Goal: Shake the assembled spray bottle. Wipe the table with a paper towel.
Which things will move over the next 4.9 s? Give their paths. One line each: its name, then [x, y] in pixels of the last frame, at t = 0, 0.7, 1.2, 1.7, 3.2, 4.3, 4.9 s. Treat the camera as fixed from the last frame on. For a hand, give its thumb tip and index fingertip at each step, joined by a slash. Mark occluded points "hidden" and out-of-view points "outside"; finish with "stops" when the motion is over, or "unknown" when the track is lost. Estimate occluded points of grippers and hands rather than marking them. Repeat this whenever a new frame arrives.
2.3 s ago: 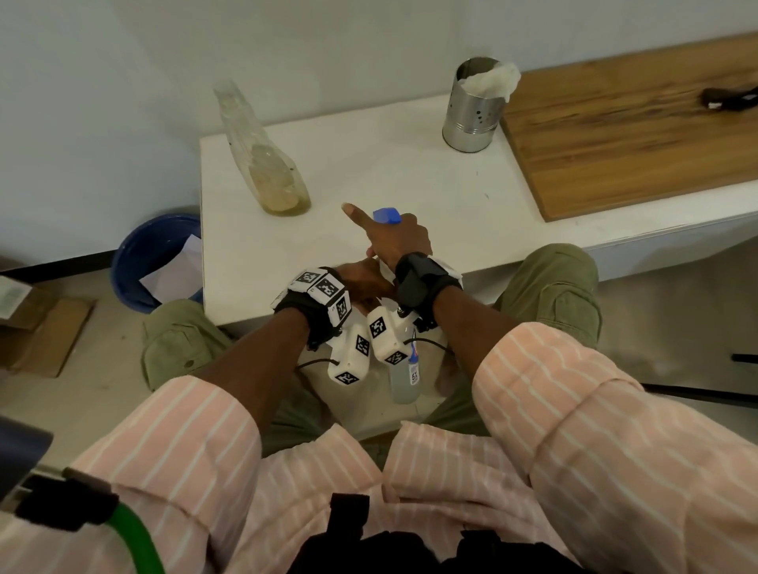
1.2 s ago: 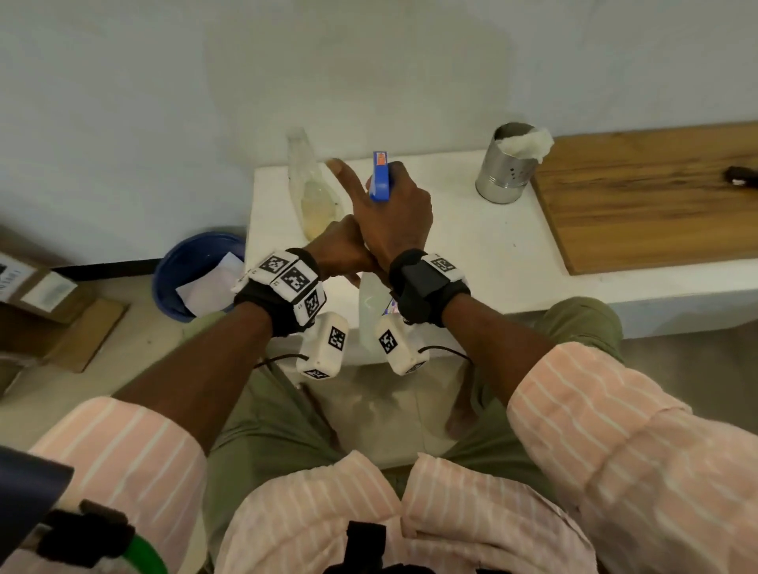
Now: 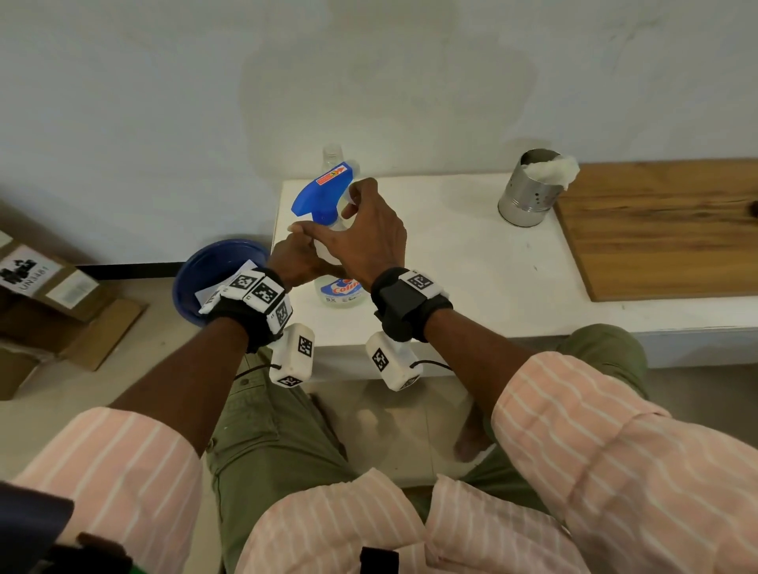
white paper towel: [553, 172] [553, 172] [553, 172] [556, 168] [482, 245] [464, 199] [425, 216]
left hand: [362, 261]/[332, 243] [394, 301]/[375, 308] [494, 264]/[481, 271] [504, 241]/[495, 248] [452, 282]/[422, 248] [431, 248]/[415, 237] [419, 239]/[412, 233]
right hand: [299, 220]/[347, 196] [345, 226]/[388, 213] [511, 189]/[522, 201] [569, 177]/[569, 188] [460, 265]/[467, 243] [435, 212]/[456, 199] [410, 238]/[419, 213]

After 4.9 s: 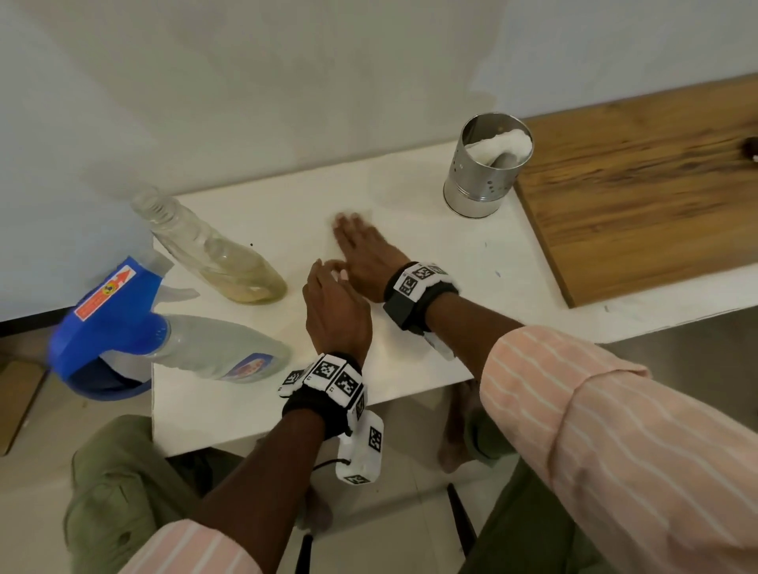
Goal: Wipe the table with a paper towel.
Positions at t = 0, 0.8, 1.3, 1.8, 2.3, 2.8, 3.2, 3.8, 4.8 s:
white paper towel: [352, 222] [479, 224] [482, 204] [506, 207] [396, 269] [497, 280] [473, 295] [438, 316] [496, 313]
left hand: [342, 273]/[333, 260] [411, 301]/[395, 276] [426, 291]/[409, 269] [407, 298]/[394, 272] [367, 329]/[361, 292] [376, 334]/[364, 316] [345, 326]/[326, 315] [380, 334]/[362, 321] [386, 342]/[368, 321]
right hand: [335, 261]/[343, 222] [446, 250]/[475, 225] [453, 228]/[484, 206] [471, 230]/[502, 203] [375, 325]/[391, 281] [440, 308]/[493, 291] [348, 392]/[332, 344] [388, 373]/[426, 338] [433, 339]/[490, 331]

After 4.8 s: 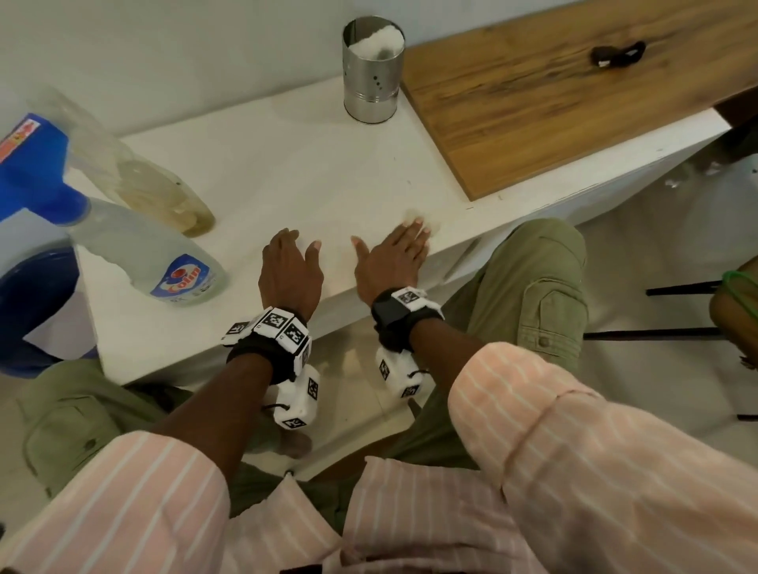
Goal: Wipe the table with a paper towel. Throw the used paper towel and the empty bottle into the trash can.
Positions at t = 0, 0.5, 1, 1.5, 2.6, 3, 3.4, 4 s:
white paper towel: [417, 224] [335, 201] [259, 198] hidden [77, 309] [63, 303] [89, 312] [89, 312]
left hand: [313, 242]/[296, 232] [262, 249]/[252, 243] [257, 242]/[239, 234] [237, 257]/[244, 279] outside outside/[4, 382] outside/[16, 344] [64, 249]/[80, 243]
right hand: [357, 239]/[407, 228] [302, 237]/[323, 202] [241, 236]/[242, 199] [258, 326]/[232, 285] [8, 329]/[8, 326] outside [17, 339]/outside outside

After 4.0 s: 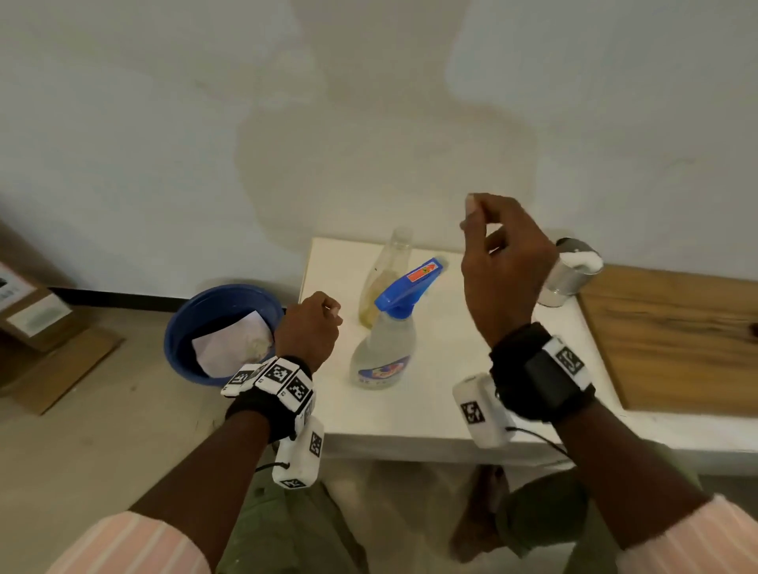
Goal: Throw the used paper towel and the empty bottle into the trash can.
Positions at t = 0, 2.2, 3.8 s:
clear yellowish plastic bottle: [386, 275] [240, 326] hidden
left hand: [329, 313]/[338, 313] [233, 314]/[220, 314] [412, 355]/[400, 338]
right hand: [474, 204]/[470, 201] [242, 296]/[250, 302] [426, 327]/[440, 291]

